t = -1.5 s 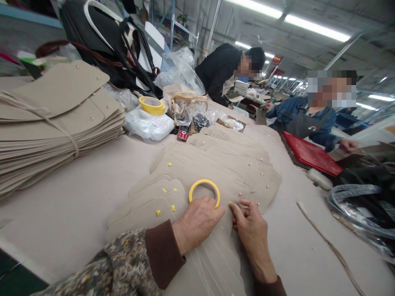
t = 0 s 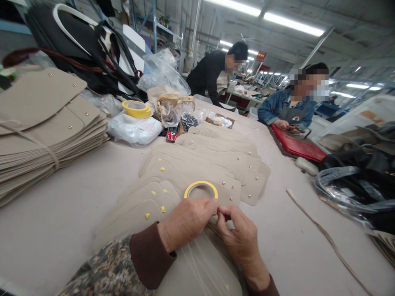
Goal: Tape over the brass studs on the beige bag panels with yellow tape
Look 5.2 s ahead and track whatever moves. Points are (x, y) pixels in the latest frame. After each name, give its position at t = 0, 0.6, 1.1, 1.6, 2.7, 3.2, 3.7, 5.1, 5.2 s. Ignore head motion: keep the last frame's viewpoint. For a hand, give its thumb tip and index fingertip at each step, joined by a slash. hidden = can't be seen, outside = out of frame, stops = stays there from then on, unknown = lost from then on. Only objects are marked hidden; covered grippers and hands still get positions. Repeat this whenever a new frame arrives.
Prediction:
left hand: (211, 213)/(215, 212) (213, 208)/(211, 211) (209, 212)/(210, 215) (208, 212)/(210, 216) (218, 216)/(225, 207) (215, 215)/(215, 221) (212, 213)/(210, 216) (212, 209)/(214, 210) (213, 210)/(217, 210)
right hand: (223, 214)/(218, 215) (230, 209)/(229, 213) (226, 222)/(227, 231) (227, 225)/(228, 228) (227, 217)/(220, 216) (226, 213)/(223, 217) (232, 211)/(232, 217) (224, 220)/(224, 232) (226, 216)/(224, 219)

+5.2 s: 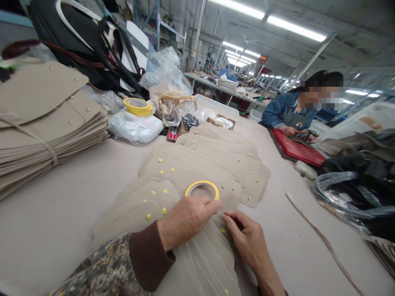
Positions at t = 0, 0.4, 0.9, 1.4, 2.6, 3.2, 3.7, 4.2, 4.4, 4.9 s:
left hand: (213, 212)/(217, 211) (216, 214)/(222, 203) (212, 214)/(213, 216) (207, 206)/(207, 208) (206, 208)/(208, 211) (207, 210)/(208, 212) (207, 209)/(208, 213) (212, 207)/(222, 204) (214, 206)/(225, 193) (214, 213)/(217, 207)
right hand: (226, 218)/(224, 221) (224, 213)/(217, 213) (220, 208)/(219, 213) (221, 206)/(219, 210) (221, 210)/(220, 216) (217, 211)/(215, 212) (218, 213)/(214, 214) (219, 217)/(218, 225) (223, 210)/(222, 212) (218, 216)/(214, 215)

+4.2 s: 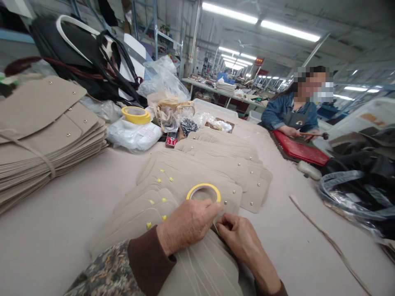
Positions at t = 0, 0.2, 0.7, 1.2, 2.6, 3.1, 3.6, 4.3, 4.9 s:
thin yellow tape roll: (204, 197) (203, 197) (205, 201) (200, 199) (199, 198) (202, 195) (205, 198) (213, 201) (206, 187)
left hand: (212, 216)/(222, 212) (214, 215)/(225, 200) (215, 221)/(218, 215) (221, 224)/(217, 220) (210, 215)/(211, 219) (212, 212)/(220, 210) (217, 218)/(227, 205) (222, 217)/(221, 219) (217, 203)/(218, 205)
right hand: (220, 225)/(220, 233) (224, 217)/(223, 220) (219, 225)/(215, 224) unknown

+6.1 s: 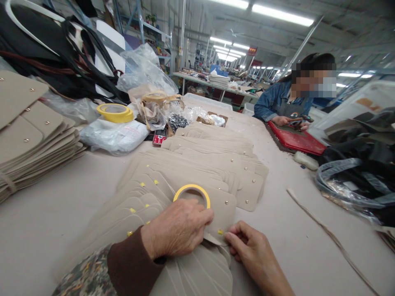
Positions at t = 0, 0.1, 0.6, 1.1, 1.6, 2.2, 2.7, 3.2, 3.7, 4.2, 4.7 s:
thin yellow tape roll: (191, 200) (191, 200) (194, 198) (200, 199) (202, 199) (196, 191) (191, 189) (191, 189) (191, 188) (191, 187) (192, 185)
left hand: (200, 224)/(201, 229) (200, 225)/(201, 229) (203, 221)/(206, 226) (209, 221)/(221, 217) (212, 223)/(224, 212) (213, 211)/(214, 219) (204, 208)/(206, 212) (204, 208)/(206, 212) (202, 207)/(206, 211) (206, 203)/(208, 208) (200, 205)/(209, 203)
right hand: (225, 233)/(226, 239) (225, 235)/(224, 244) (220, 230)/(217, 237) (231, 219)/(228, 217) (226, 225)/(218, 224) (222, 204)/(222, 212) (225, 203)/(226, 209) (223, 202)/(228, 202) (225, 208)/(222, 209) (230, 206)/(230, 200) (218, 228)/(211, 232)

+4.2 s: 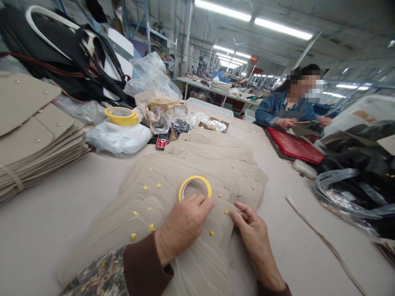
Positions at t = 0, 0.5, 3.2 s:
thin yellow tape roll: (195, 192) (195, 190) (25, 220)
stack of beige bag panels: (169, 257) (169, 254) outside
left hand: (208, 208)/(210, 213) (202, 209)/(211, 208) outside
right hand: (231, 212)/(231, 206) (219, 233)/(212, 238) outside/(213, 284)

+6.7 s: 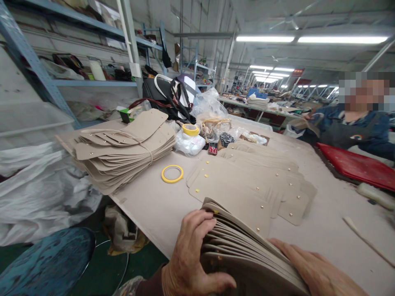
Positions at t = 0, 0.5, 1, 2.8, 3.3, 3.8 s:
left hand: (234, 289)/(213, 221) (234, 290)/(219, 217) outside/(220, 217) unknown

